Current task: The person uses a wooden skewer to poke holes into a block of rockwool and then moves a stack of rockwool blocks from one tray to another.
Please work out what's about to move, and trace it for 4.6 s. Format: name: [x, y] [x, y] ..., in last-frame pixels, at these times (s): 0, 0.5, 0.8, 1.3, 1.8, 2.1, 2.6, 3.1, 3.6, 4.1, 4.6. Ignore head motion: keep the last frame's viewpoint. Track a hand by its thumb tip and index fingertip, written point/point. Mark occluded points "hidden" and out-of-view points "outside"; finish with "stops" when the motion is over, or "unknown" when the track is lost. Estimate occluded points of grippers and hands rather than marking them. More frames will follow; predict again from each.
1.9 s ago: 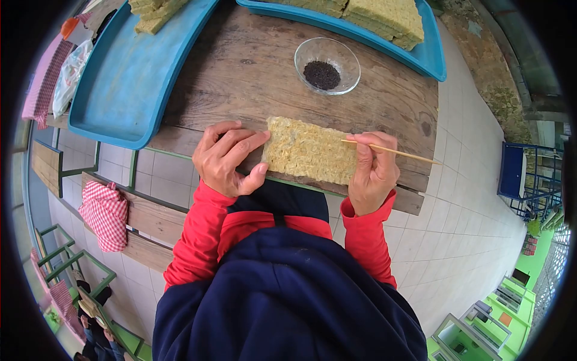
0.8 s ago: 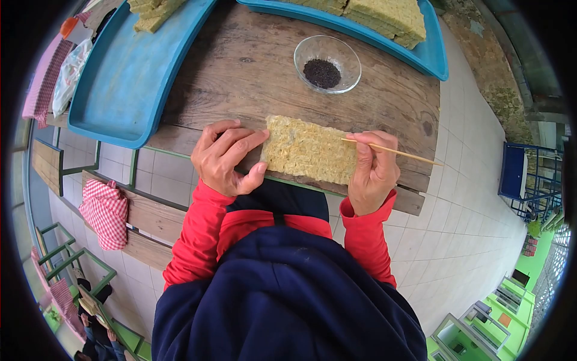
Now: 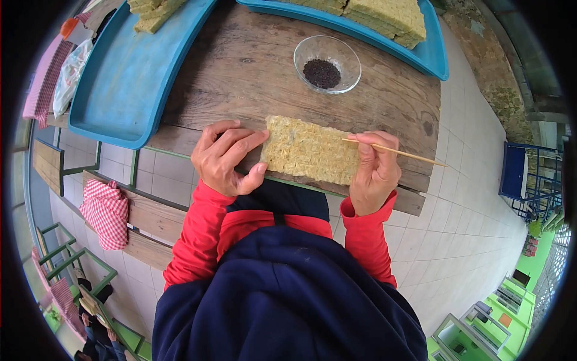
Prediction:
wooden skewer: [394, 152] [388, 147] [401, 161] [382, 157] [378, 155] [380, 155] [377, 151] [372, 122] [365, 121] [364, 121] [374, 139]
right hand: [359, 138]/[356, 135] [351, 136]/[352, 133] [362, 144]/[360, 140] [344, 147]/[342, 143] [338, 147]/[338, 142] [342, 147]/[340, 143] [338, 146]/[338, 142] [332, 125]/[329, 122] [328, 125]/[327, 122] [327, 125]/[325, 121] [330, 133]/[327, 129]

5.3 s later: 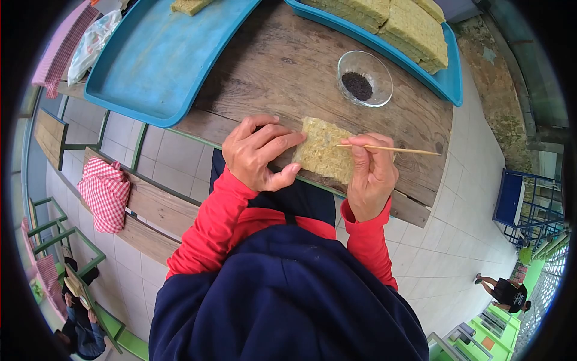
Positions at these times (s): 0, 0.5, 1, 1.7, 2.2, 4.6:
wooden skewer: [389, 149] [378, 148] [388, 128] [379, 127] [371, 126] [362, 128]
right hand: [350, 143]/[349, 138] [344, 144]/[344, 139] [352, 128]/[350, 124] [340, 125]/[338, 121] [335, 126]/[334, 121] [326, 130]/[325, 125]

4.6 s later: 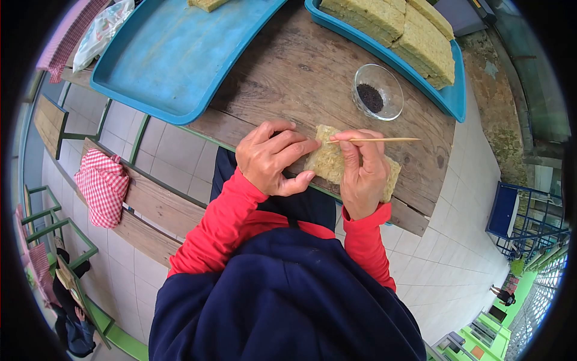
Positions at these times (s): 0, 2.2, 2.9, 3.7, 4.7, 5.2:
wooden skewer: [374, 140] [372, 138] [381, 134] [438, 178] [439, 186] [440, 190]
right hand: [340, 139]/[339, 134] [339, 139]/[339, 134] [349, 134]/[349, 131] [419, 171]/[416, 163] unknown

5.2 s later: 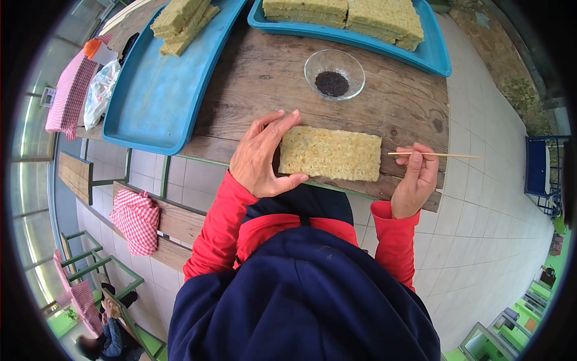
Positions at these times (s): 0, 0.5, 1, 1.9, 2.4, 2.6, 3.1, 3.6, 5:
wooden skewer: [434, 154] [407, 125] [412, 122] [393, 129] [388, 128] [387, 127] [397, 139] [378, 135] [394, 125]
left hand: [301, 177]/[298, 112] [277, 199]/[266, 182] [291, 215]/[293, 205] [273, 188]/[265, 167] stops
right hand: [417, 152]/[413, 145] [414, 156]/[424, 139] [404, 151]/[402, 142] [368, 133]/[367, 130] [363, 133]/[364, 132] [363, 133]/[364, 132] [369, 139]/[368, 136] [353, 142]/[354, 139] [336, 184]/[318, 132]

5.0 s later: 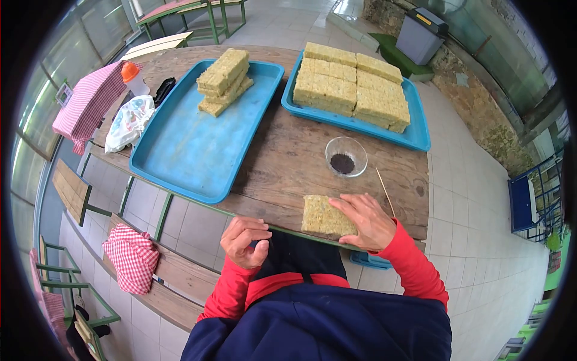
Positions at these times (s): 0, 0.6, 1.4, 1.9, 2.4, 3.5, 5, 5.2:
rockwool block with grey spot: [334, 218] [360, 117] [327, 65] [327, 63] [330, 68] stops
yellow rockwool block: [223, 69] [223, 69] [223, 69] [223, 69] [221, 73] [218, 91] [344, 204] [344, 204]
small stack of rockwool blocks: [225, 87] [225, 87] [225, 87] [225, 87] [220, 92] [217, 119] stops
left hand: [272, 239]/[267, 235] [283, 203]/[283, 198] [281, 199]/[286, 190] [282, 197]/[286, 188] [282, 197]/[286, 187] [281, 193]/[283, 186] [314, 218]/[312, 190] [311, 214]/[307, 186]
right hand: [342, 241]/[333, 200] [370, 146]/[359, 94] [332, 77]/[322, 56] [329, 77]/[318, 56] [240, 62]/[220, 54] [242, 89]/[209, 75] [372, 228]/[382, 208] [375, 225]/[383, 203]

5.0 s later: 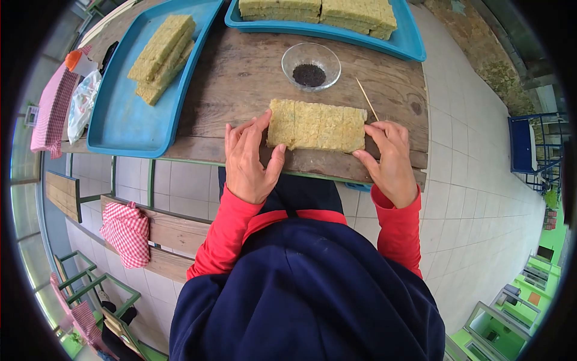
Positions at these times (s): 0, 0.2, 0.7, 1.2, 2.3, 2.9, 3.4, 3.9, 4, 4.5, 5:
left hand: [279, 148]/[269, 112] [272, 142]/[261, 109] [250, 124]/[252, 110] [248, 131]/[256, 119] [255, 150]/[263, 137] [252, 157]/[265, 145] [252, 155]/[264, 147] [252, 156]/[268, 148] [253, 156]/[269, 148] [251, 153]/[266, 145] [254, 148]/[266, 134]
right hand: [357, 153]/[368, 127] [361, 150]/[369, 121] [322, 65]/[325, 63] [317, 70]/[319, 69] [283, 136]/[283, 131] [296, 129]/[294, 123] [297, 129]/[295, 124] unknown

